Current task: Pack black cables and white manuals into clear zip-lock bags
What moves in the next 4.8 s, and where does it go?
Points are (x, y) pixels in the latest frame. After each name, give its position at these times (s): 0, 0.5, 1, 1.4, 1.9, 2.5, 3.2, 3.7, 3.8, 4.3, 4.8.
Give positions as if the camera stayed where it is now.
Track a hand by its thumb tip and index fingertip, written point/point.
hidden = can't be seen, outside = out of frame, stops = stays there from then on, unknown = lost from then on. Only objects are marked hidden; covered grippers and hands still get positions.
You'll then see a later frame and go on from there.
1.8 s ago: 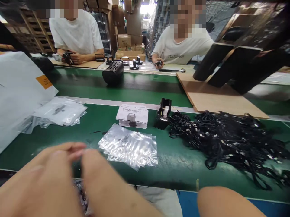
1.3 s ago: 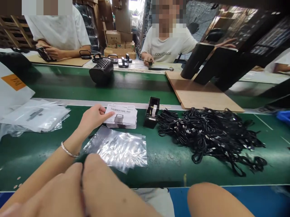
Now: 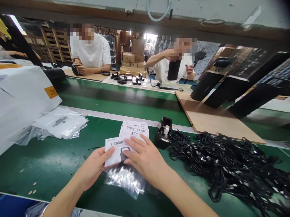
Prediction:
white Thunder Trail Pro manual: (121, 151) (173, 181) (165, 183) (157, 202) (153, 208) (125, 168) (122, 169) (121, 171) (122, 170) (118, 166) (148, 182)
clear zip-lock bag: hidden (125, 165) (124, 167) (123, 168) (123, 169) (124, 169) (119, 172) (119, 175) (119, 175) (120, 169) (155, 194)
coiled black cable: hidden hidden hidden hidden hidden hidden hidden (154, 183) (153, 180) (129, 167) (131, 178)
left hand: (115, 146)/(122, 148) (142, 180)/(138, 181) (139, 175)/(138, 182) (139, 180)/(138, 183) (141, 189)/(141, 186) (146, 187)/(144, 193) (146, 179)/(142, 187) (144, 176)/(140, 182) (144, 177)/(141, 184) (140, 174)/(139, 180) (153, 181)/(147, 169)
right hand: (128, 157)/(124, 150) (187, 187)/(182, 185) (178, 194)/(175, 199) (169, 208)/(162, 209) (164, 213)/outside (146, 186)/(145, 189) (188, 138)/(186, 128) (161, 174)/(165, 174) (162, 173)/(166, 173) (138, 191)/(132, 191) outside/(169, 197)

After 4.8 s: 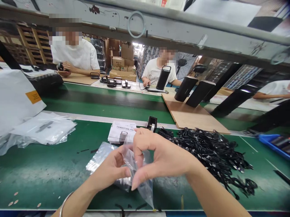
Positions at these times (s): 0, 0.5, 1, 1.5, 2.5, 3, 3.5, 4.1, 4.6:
white Thunder Trail Pro manual: (134, 171) (127, 170) (130, 169) (128, 165) (125, 167) hidden hidden hidden hidden
white Thunder Trail Pro manual: (122, 133) (122, 133) (122, 133) (122, 133) (122, 133) (122, 133) (122, 133) (125, 134) (139, 161)
clear zip-lock bag: (137, 175) (128, 170) (130, 170) (128, 167) (125, 170) hidden hidden hidden hidden
coiled black cable: (120, 170) (122, 181) (127, 180) (128, 175) (125, 180) hidden hidden hidden hidden
left hand: (137, 166)/(133, 160) (125, 156)/(128, 159) (124, 152)/(125, 148) (125, 156)/(127, 159) (125, 160)/(126, 159) unknown
right hand: (132, 189)/(144, 171) (147, 164)/(148, 143) (150, 162)/(137, 165) (152, 130)/(151, 134) (125, 158)/(131, 171) (124, 141)/(126, 131) (129, 140)/(124, 141) (127, 135)/(128, 139) (149, 164)/(145, 164)

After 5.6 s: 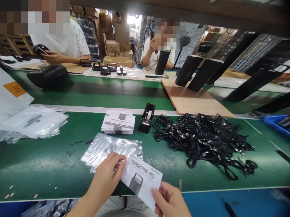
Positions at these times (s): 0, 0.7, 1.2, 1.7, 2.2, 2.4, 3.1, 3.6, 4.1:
white Thunder Trail Pro manual: (141, 181) (110, 156) (109, 156) (110, 155) (111, 156) (111, 156) (104, 154) (101, 165) (119, 160)
clear zip-lock bag: (110, 155) (108, 155) (108, 156) (109, 155) (109, 156) (109, 156) (104, 154) (106, 162) (121, 158)
coiled black cable: hidden hidden hidden (151, 140) (155, 146) (143, 156) (125, 157) (112, 161) (118, 161)
left hand: (125, 162)/(125, 164) (126, 164)/(126, 171) (125, 158)/(124, 166) (126, 160)/(125, 167) (126, 160)/(126, 168) (127, 160)/(126, 167) (116, 148)/(116, 153) (106, 146)/(114, 126) (119, 140)/(122, 137)
right hand: (148, 185)/(148, 192) (130, 165)/(129, 170) (164, 127)/(160, 124) (156, 141)/(153, 140) (161, 147)/(154, 143) (149, 159)/(144, 154) (119, 158)/(118, 157) (115, 155)/(115, 153) (133, 146)/(132, 143)

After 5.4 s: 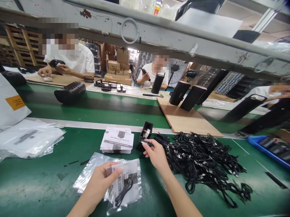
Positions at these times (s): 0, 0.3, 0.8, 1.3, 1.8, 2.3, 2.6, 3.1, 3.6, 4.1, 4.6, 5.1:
white Thunder Trail Pro manual: (126, 183) (123, 184) (119, 181) (119, 177) (112, 179) hidden hidden hidden hidden hidden hidden hidden
white Thunder Trail Pro manual: (118, 139) (118, 139) (118, 139) (118, 139) (118, 139) (118, 139) (117, 140) (116, 161) (154, 179) (151, 185) (145, 201) (140, 203)
clear zip-lock bag: (125, 185) (122, 186) (119, 183) (119, 179) (112, 181) hidden hidden hidden hidden hidden hidden hidden
coiled black cable: (124, 190) (120, 191) (119, 188) (118, 190) (118, 188) hidden hidden hidden hidden hidden hidden hidden
left hand: (124, 167)/(124, 168) (121, 167)/(121, 169) (119, 167)/(119, 165) (118, 173)/(120, 171) (112, 177)/(112, 172) unknown
right hand: (145, 144)/(146, 141) (148, 141)/(149, 144) (147, 153)/(148, 158) (121, 170)/(121, 184) (115, 187)/(124, 185) (120, 147)/(121, 138) (120, 148)/(121, 146) (128, 150)/(124, 157) (159, 181)/(156, 180) (157, 188)/(153, 189) (151, 206)/(148, 213) (152, 202)/(148, 210)

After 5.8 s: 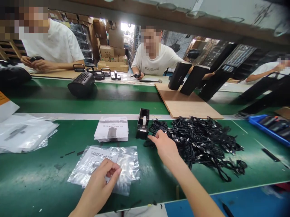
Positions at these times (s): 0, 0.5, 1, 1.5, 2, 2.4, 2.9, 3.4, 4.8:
white Thunder Trail Pro manual: (101, 162) (100, 163) (91, 170) (86, 178) outside (93, 188) (111, 171) (111, 174) (100, 168)
clear zip-lock bag: (97, 169) (98, 170) (95, 172) (92, 172) (96, 200) (100, 184) (116, 168) (115, 174) (106, 167)
coiled black cable: (150, 142) (129, 168) (118, 165) (115, 171) (110, 180) (106, 188) (118, 173) (115, 178) (106, 172)
left hand: (120, 169)/(119, 175) (119, 166)/(119, 172) (114, 168)/(116, 171) (104, 163)/(106, 167) (101, 191)/(115, 162) (105, 162)/(106, 169) (109, 156)/(110, 157) (108, 155)/(113, 152) (104, 153)/(98, 166)
right hand: (154, 142)/(148, 141) (133, 172)/(131, 170) (124, 169)/(120, 165) (96, 193)/(98, 178) outside/(113, 195) (122, 178)/(131, 172) (129, 151)/(125, 153) (134, 155)/(125, 151) (140, 135)/(139, 140)

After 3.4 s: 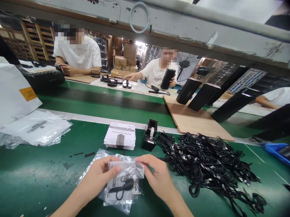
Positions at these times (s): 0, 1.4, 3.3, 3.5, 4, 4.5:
white Thunder Trail Pro manual: (123, 183) (116, 173) hidden hidden hidden hidden
white Thunder Trail Pro manual: (120, 136) (120, 136) (120, 136) (119, 135) (125, 188) (160, 195)
clear zip-lock bag: (123, 184) (116, 175) hidden hidden hidden hidden
coiled black cable: (122, 187) (114, 180) hidden hidden hidden hidden
left hand: (118, 162)/(121, 159) (114, 159)/(107, 172) unknown
right hand: (142, 166)/(134, 161) (148, 146)/(147, 151) (121, 142)/(118, 139) (128, 137)/(123, 133) (134, 181)/(133, 159) (171, 192)/(167, 185)

